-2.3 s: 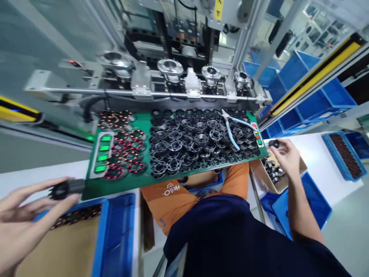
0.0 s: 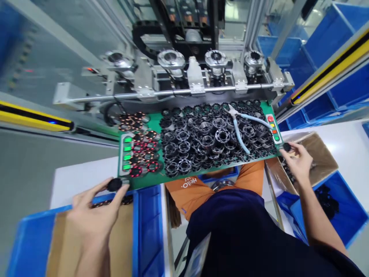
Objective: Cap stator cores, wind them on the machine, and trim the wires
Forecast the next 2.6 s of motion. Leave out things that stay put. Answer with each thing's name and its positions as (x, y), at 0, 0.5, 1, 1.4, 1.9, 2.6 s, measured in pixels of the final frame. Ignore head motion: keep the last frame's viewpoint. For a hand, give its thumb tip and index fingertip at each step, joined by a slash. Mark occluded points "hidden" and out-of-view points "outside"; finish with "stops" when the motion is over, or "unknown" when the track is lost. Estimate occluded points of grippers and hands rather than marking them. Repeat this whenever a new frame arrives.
black-capped stator core: (116, 185) (59, 15) (97, 44) (101, 43) (110, 45) (116, 58)
black-capped stator core: (285, 148) (184, 30) (172, 50) (172, 50) (170, 48) (166, 54)
left hand: (121, 184)/(105, 177) (63, 23)/(39, 13) (57, 15)/(70, 43) (77, 25)/(84, 39) (106, 50)/(105, 38) (123, 67)/(109, 41)
right hand: (277, 147)/(281, 140) (172, 48)/(175, 21) (165, 61)/(172, 45) (172, 66)/(169, 46) (174, 61)/(166, 45) (168, 74)/(160, 45)

